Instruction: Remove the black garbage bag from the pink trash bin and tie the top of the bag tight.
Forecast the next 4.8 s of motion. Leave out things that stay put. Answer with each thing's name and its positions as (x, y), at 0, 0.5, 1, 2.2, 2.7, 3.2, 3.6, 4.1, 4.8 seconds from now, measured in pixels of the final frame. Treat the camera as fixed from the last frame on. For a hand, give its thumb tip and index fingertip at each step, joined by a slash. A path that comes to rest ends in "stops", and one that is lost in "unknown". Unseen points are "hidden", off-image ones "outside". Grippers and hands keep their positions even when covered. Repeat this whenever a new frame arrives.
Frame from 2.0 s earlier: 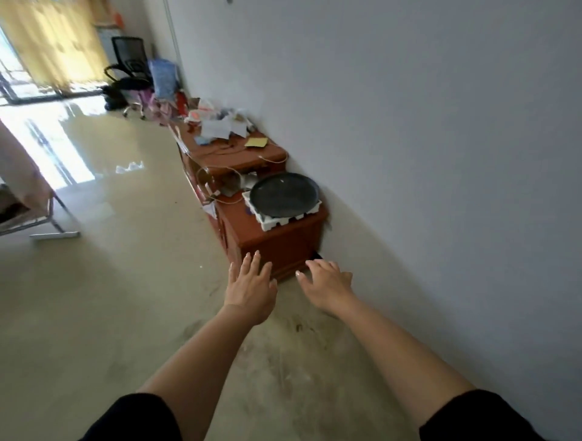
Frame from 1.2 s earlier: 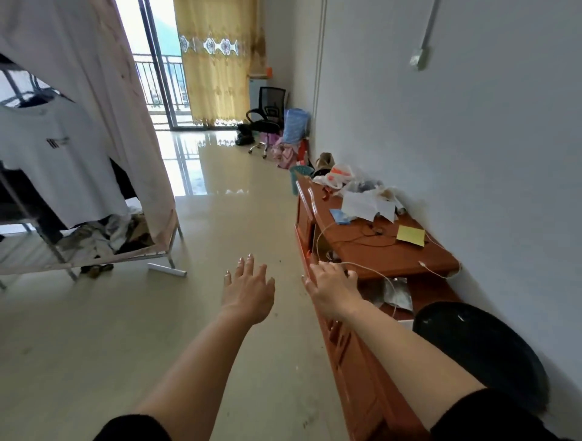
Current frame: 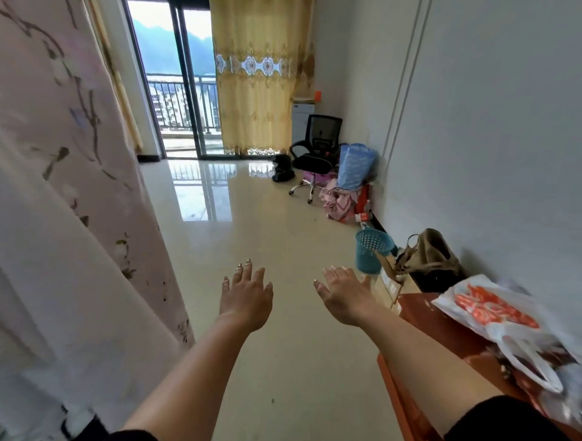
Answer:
left hand: (269, 281)/(261, 263) (234, 192)/(230, 187) (209, 163)/(205, 160) (134, 122)/(131, 122) (118, 114)/(114, 116) (97, 113)/(93, 114) (84, 113)/(81, 115) (73, 122)/(71, 124) (78, 161)/(79, 165)
right hand: (317, 280)/(325, 267) (261, 193)/(267, 191) (226, 162)/(231, 161) (148, 119)/(150, 121) (130, 111)/(132, 114) (110, 111)/(112, 114) (96, 110)/(98, 113) (82, 117)/(84, 120) (93, 157)/(93, 157)

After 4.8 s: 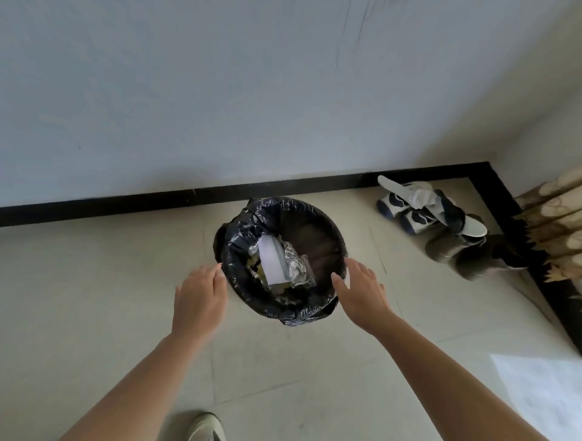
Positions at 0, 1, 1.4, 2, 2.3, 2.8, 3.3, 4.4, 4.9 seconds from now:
black garbage bag: (282, 260) (286, 266) (290, 266) (286, 270) (291, 269) (289, 272) (287, 276) (289, 276) (286, 270)
left hand: (217, 269)/(222, 267) (231, 249)/(213, 238) (225, 247)/(225, 247) (233, 245)/(226, 239) (233, 241)/(225, 236) (229, 241)/(224, 235) (239, 241)/(238, 236) (291, 335)/(289, 311) (269, 261)/(260, 281)
right hand: (334, 271)/(343, 256) (336, 231)/(339, 219) (345, 236)/(339, 237) (287, 258)/(291, 260) (295, 225)/(301, 214) (285, 198)/(283, 203) (289, 219)/(286, 227) (316, 315)/(325, 321) (305, 299)/(314, 285)

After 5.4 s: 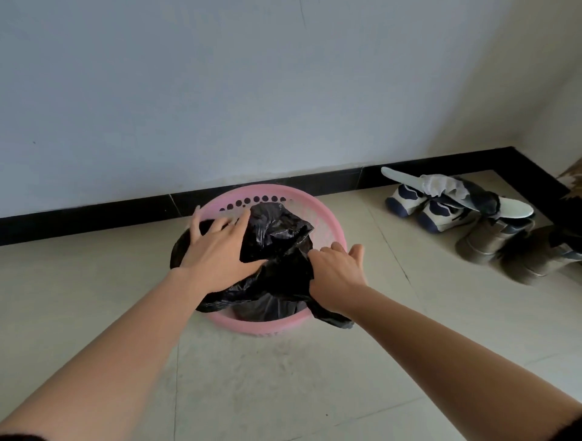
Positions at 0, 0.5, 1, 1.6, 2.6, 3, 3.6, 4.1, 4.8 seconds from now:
black garbage bag: (271, 262) (250, 247) (36, 160) (15, 334) outside outside outside outside outside
left hand: (266, 255)/(244, 201) (217, 195)/(213, 219) outside outside outside outside outside (6, 267)/outside outside
right hand: (322, 271)/(316, 271) (307, 217)/(313, 218) (132, 55)/(141, 48) (76, 249)/(78, 246) (69, 208)/(67, 181) (46, 168)/(73, 194) (33, 152)/(37, 135) outside outside/(20, 243)

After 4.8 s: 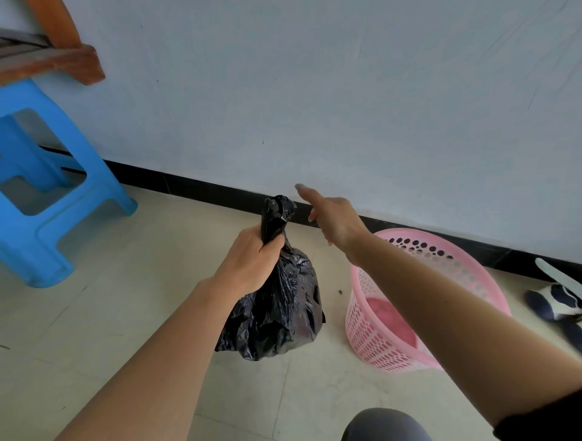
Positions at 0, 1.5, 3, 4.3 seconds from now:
black garbage bag: (276, 300) (268, 314) (266, 305) (267, 302)
left hand: (280, 237)/(268, 253) (288, 264)/(297, 255) (270, 249)/(265, 244) (230, 252)/(231, 269)
right hand: (298, 187)/(305, 221) (283, 283)/(288, 238) (289, 255)/(282, 258) (312, 243)/(306, 250)

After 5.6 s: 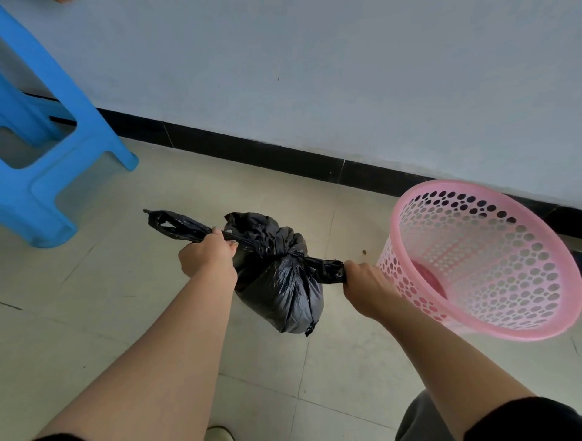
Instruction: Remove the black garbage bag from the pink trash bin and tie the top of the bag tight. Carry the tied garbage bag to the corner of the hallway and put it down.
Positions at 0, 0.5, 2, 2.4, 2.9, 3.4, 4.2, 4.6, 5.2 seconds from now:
black garbage bag: (277, 275) (285, 287) (293, 288) (285, 260) hidden hidden hidden hidden hidden
left hand: (213, 242)/(220, 245) (264, 208)/(264, 217) (295, 252)/(278, 254) (247, 245)/(239, 231) unknown
right hand: (348, 271)/(348, 278) (301, 204)/(303, 227) (322, 172)/(324, 170) (246, 179)/(252, 175) unknown

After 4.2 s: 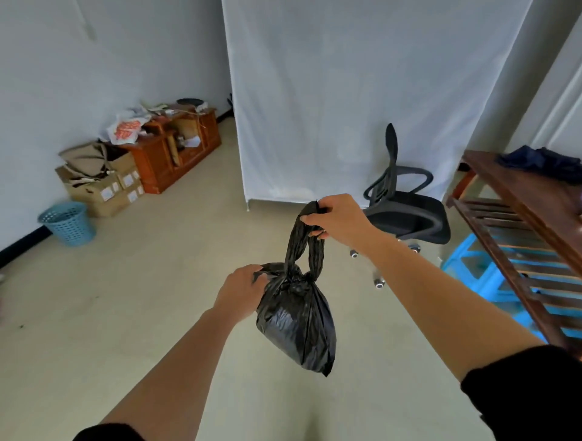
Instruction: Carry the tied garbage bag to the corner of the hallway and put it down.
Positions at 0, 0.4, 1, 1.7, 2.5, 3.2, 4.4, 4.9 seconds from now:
black garbage bag: (297, 316) (263, 213) (231, 150) (209, 110) (199, 96) (213, 85) (227, 75) (229, 74)
left hand: (264, 273)/(262, 266) (236, 188)/(236, 189) (206, 133)/(209, 136) (197, 102)/(199, 106) (194, 89)/(195, 92) (207, 80)/(208, 83) (223, 73)/(223, 76) (224, 72)/(224, 74)
right hand: (304, 219)/(308, 220) (251, 148)/(252, 150) (222, 110)/(222, 111) (206, 84)/(206, 84) (202, 79)/(202, 80) (213, 72)/(213, 72) (228, 69)/(228, 68) (230, 67)/(230, 68)

